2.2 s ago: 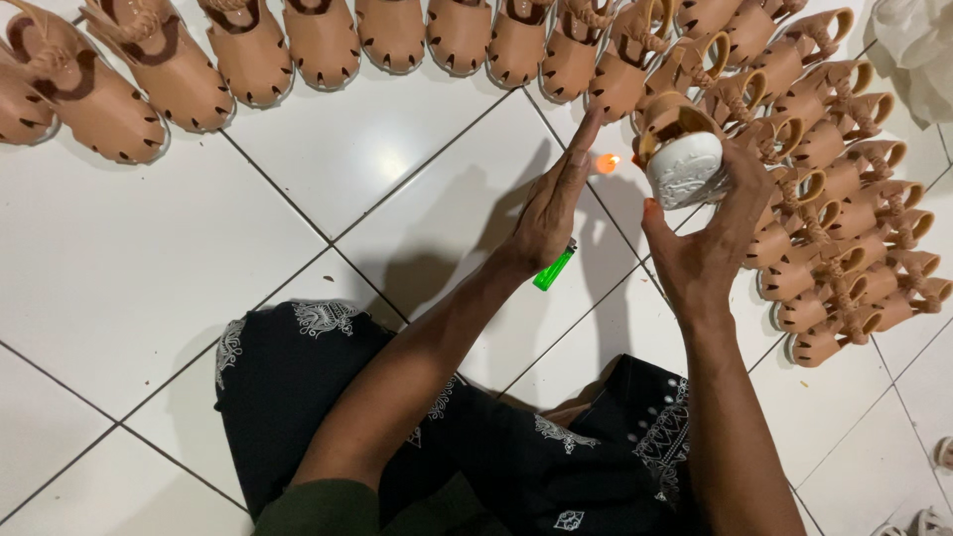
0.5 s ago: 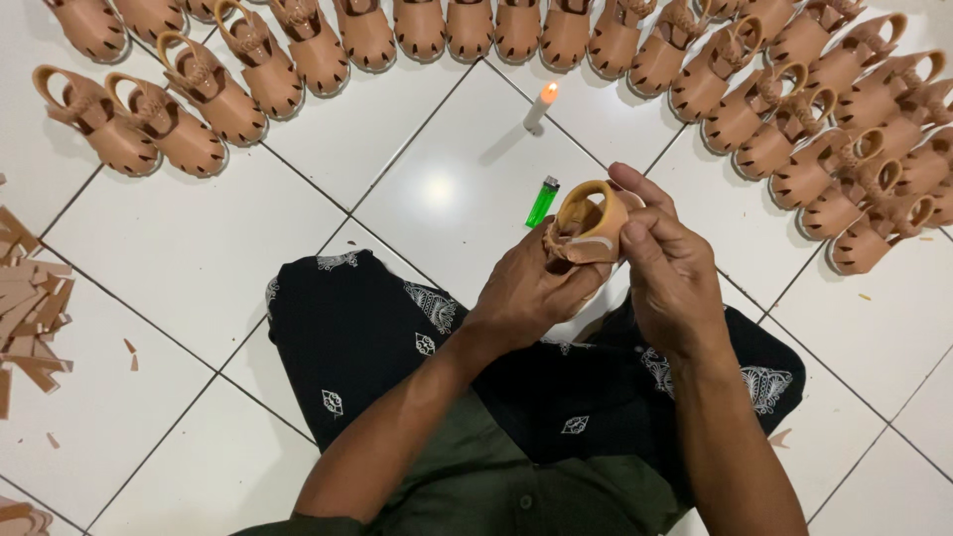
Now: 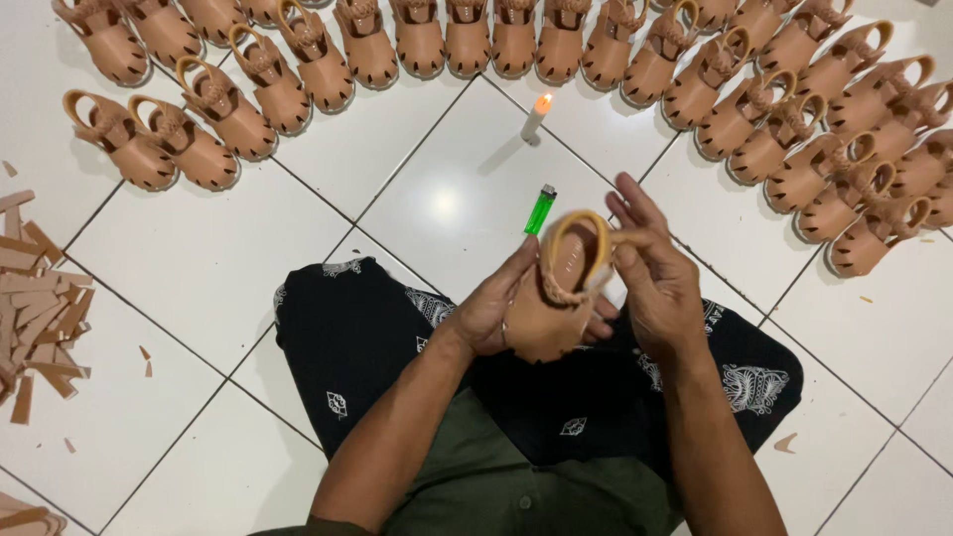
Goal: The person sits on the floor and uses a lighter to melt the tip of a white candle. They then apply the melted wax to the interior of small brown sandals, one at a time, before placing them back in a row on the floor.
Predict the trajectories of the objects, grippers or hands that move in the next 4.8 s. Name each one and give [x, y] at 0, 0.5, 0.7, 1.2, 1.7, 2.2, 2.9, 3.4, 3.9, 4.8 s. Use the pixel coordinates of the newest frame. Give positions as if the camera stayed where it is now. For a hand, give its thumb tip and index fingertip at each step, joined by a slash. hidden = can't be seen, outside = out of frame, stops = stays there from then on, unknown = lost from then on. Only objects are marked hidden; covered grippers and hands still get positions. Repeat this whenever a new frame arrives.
small brown sandal with white sole: [557, 290] [594, 266] [603, 269] [607, 269] [617, 278] [620, 270] [537, 254] [521, 250] [513, 264] [539, 263]
left hand: [530, 233]/[597, 250] [555, 267]/[572, 213] [559, 273]/[579, 213] [566, 272]/[582, 210] [568, 283]/[585, 230] [572, 278]/[581, 228] [493, 214]/[557, 231] [480, 212]/[541, 224] [493, 230]/[518, 240] [516, 233]/[541, 231]
right hand: [627, 249]/[604, 242] [606, 261]/[609, 230] [596, 264]/[614, 246] [603, 243]/[613, 251] [606, 263]/[614, 270] [595, 268]/[607, 265] [608, 234]/[591, 223] [560, 256]/[552, 232] [550, 246]/[553, 223] [583, 244]/[584, 237]

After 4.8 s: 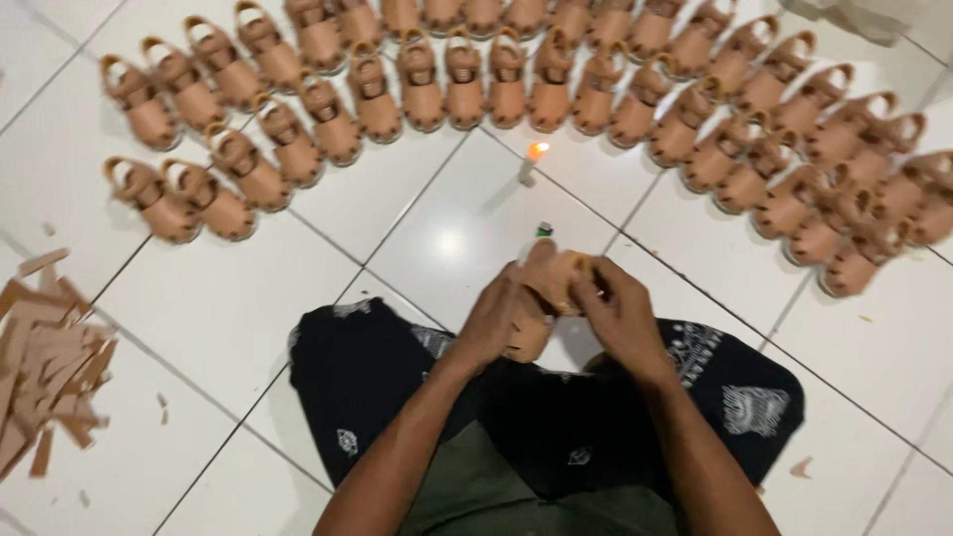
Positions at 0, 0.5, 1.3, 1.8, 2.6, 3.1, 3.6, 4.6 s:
small brown sandal with white sole: [539, 298] [724, 303] outside [951, 495] stops
small brown sandal with white sole: [859, 262] [859, 262] [859, 262] [859, 262] [601, 313] [646, 219] [606, 143] [596, 120]
left hand: [513, 270]/[537, 267] [637, 267]/[649, 263] [756, 332]/[741, 303] [641, 303]/[628, 286] [586, 250]/[616, 263] [515, 169]/[523, 143] [512, 160]/[513, 127] [512, 155]/[516, 120]
right hand: [576, 278]/[577, 271] [756, 330]/[748, 320] [951, 497]/outside [851, 283]/[896, 262] [655, 310]/[630, 280] [670, 192]/[672, 167] [603, 120]/[608, 93] [572, 99]/[590, 84]

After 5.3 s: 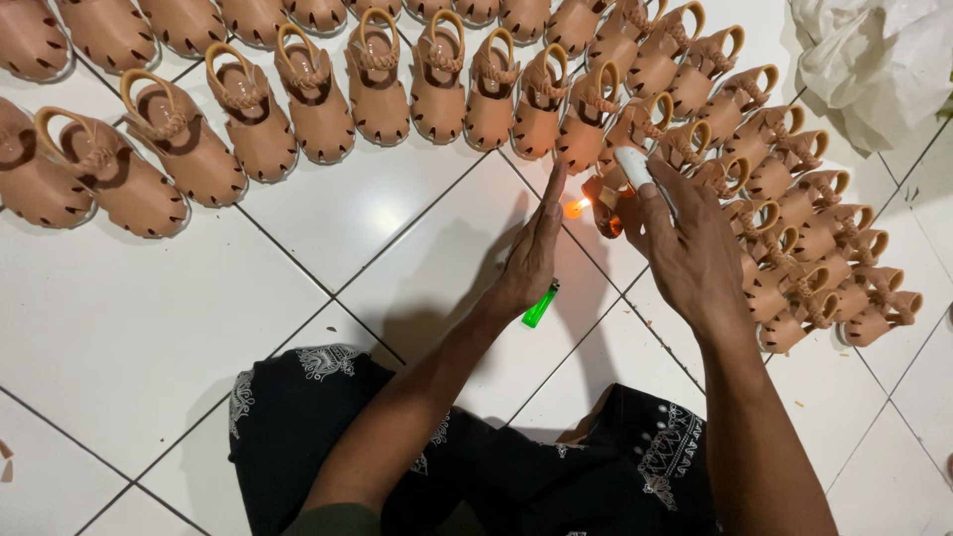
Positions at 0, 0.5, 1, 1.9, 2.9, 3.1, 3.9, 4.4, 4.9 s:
small brown sandal with white sole: [625, 194] [639, 190] [634, 184] [624, 188] [584, 393] [545, 414] [606, 413] [607, 402] [528, 446]
left hand: [551, 206]/[559, 160] [549, 210]/[557, 164] [541, 211]/[550, 165] [543, 209]/[553, 164] [576, 397]/[598, 366] [535, 366]/[600, 386] [612, 501]/[598, 369] [604, 462]/[598, 368] [521, 369]/[586, 421]
right hand: [645, 186]/[655, 164] [656, 199]/[675, 162] [619, 230]/[674, 175] [611, 228]/[660, 178] [643, 387]/[617, 386] [625, 407]/[609, 374] [585, 425]/[609, 397] [612, 396]/[603, 392] [624, 485]/[604, 430]

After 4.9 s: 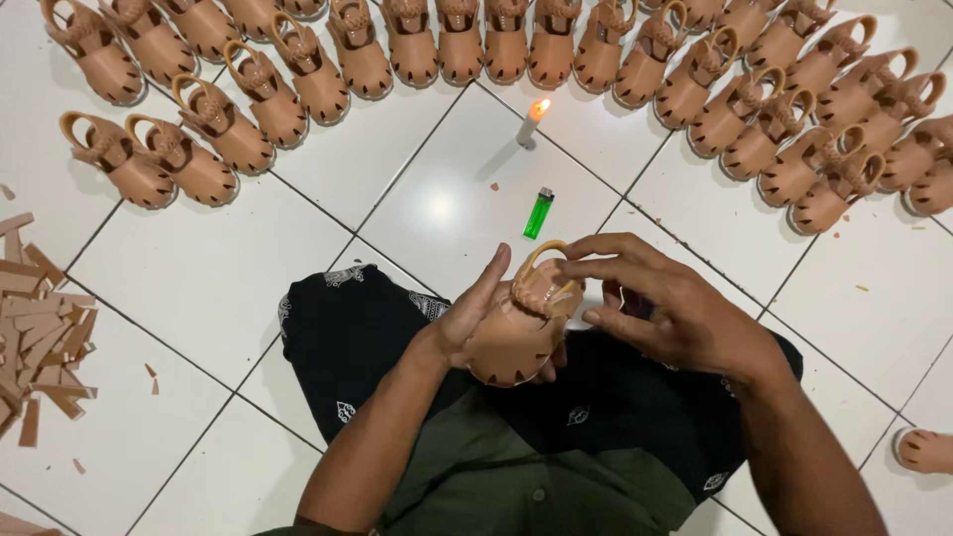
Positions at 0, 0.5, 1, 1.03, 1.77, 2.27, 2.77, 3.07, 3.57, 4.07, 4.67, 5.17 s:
small brown sandal with white sole: [524, 320] [510, 353] [564, 269] [568, 263] outside [944, 401] stops
small brown sandal with white sole: [916, 153] [916, 153] [916, 153] [916, 153] [916, 153] [916, 153] [946, 192] [731, 246] [529, 254] [571, 261] [642, 102] [592, 80]
small brown sandal with white sole: [934, 188] [934, 188] [934, 188] [934, 188] [934, 188] [934, 188] outside [782, 217] [601, 182] stops
left hand: [499, 245]/[575, 292] [521, 276]/[561, 332] [521, 225]/[568, 242] [529, 224]/[569, 233] [560, 234]/[545, 238] unknown
right hand: [591, 320]/[562, 271] [556, 368]/[557, 346] [576, 320]/[604, 280] [568, 324]/[601, 275] [907, 398]/outside [932, 188]/outside [947, 201]/outside [763, 255]/[765, 240] [611, 215]/[615, 198] [593, 267]/[582, 246] [667, 104]/[664, 86] [625, 78]/[626, 62]

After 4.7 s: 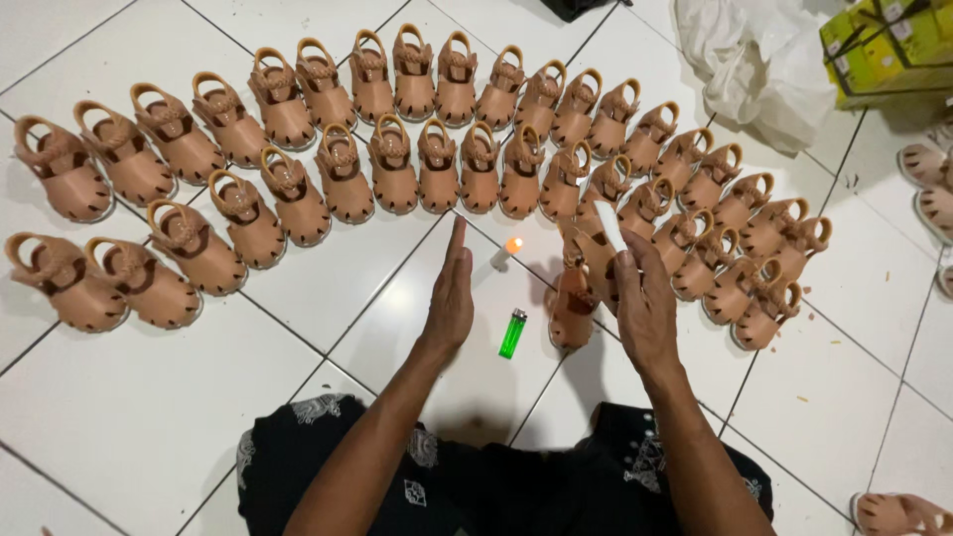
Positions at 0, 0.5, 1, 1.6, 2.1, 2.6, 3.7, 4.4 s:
small brown sandal with white sole: [603, 250] [559, 230] [547, 231] [544, 232] [542, 233] [543, 227] [551, 220] [547, 227]
left hand: [465, 250]/[459, 214] [481, 265]/[483, 227] [483, 265]/[480, 224] [486, 264]/[483, 224] [487, 265]/[485, 227] [488, 266]/[486, 228] [480, 262]/[478, 225] [484, 264]/[474, 226]
right hand: [626, 255]/[620, 236] [590, 234]/[587, 216] [574, 232]/[575, 216] [567, 234]/[571, 221] [565, 232]/[571, 217] [563, 231]/[572, 220] [551, 262]/[569, 207] [555, 264]/[560, 208]

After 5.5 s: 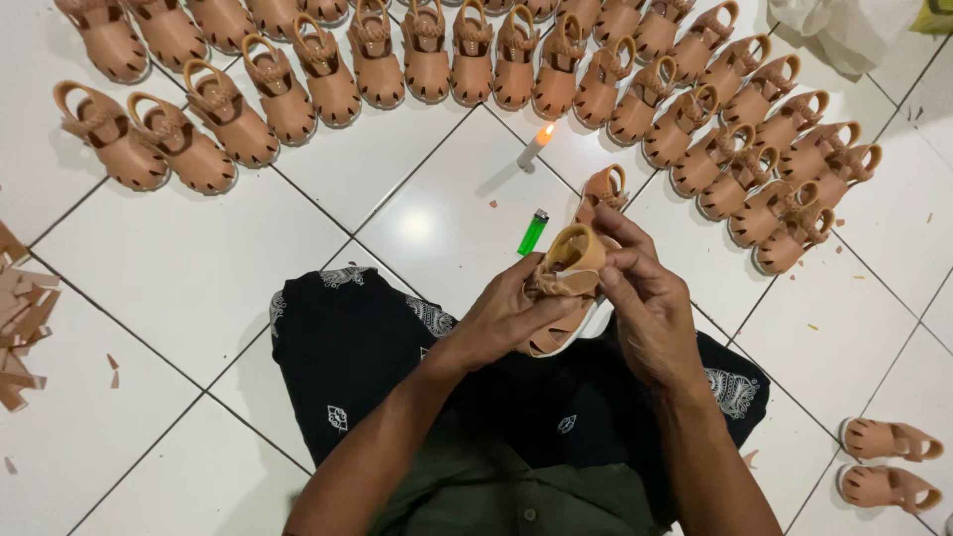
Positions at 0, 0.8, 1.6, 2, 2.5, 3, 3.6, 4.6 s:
small brown sandal with white sole: [566, 290] [585, 319] [592, 328] [593, 327] [579, 298] [510, 272] [520, 291] [455, 223]
left hand: [569, 303]/[571, 267] [569, 339]/[572, 265] [581, 354]/[587, 277] [578, 338]/[582, 276] [577, 301]/[572, 257] [464, 215]/[534, 234] [472, 221]/[564, 253] [443, 196]/[410, 195]
right hand: [605, 273]/[592, 272] [592, 333]/[602, 291] [596, 311]/[591, 305] [588, 330]/[594, 313] [579, 311]/[585, 301] [619, 240]/[598, 215] [588, 307]/[597, 256] [575, 242]/[611, 202]

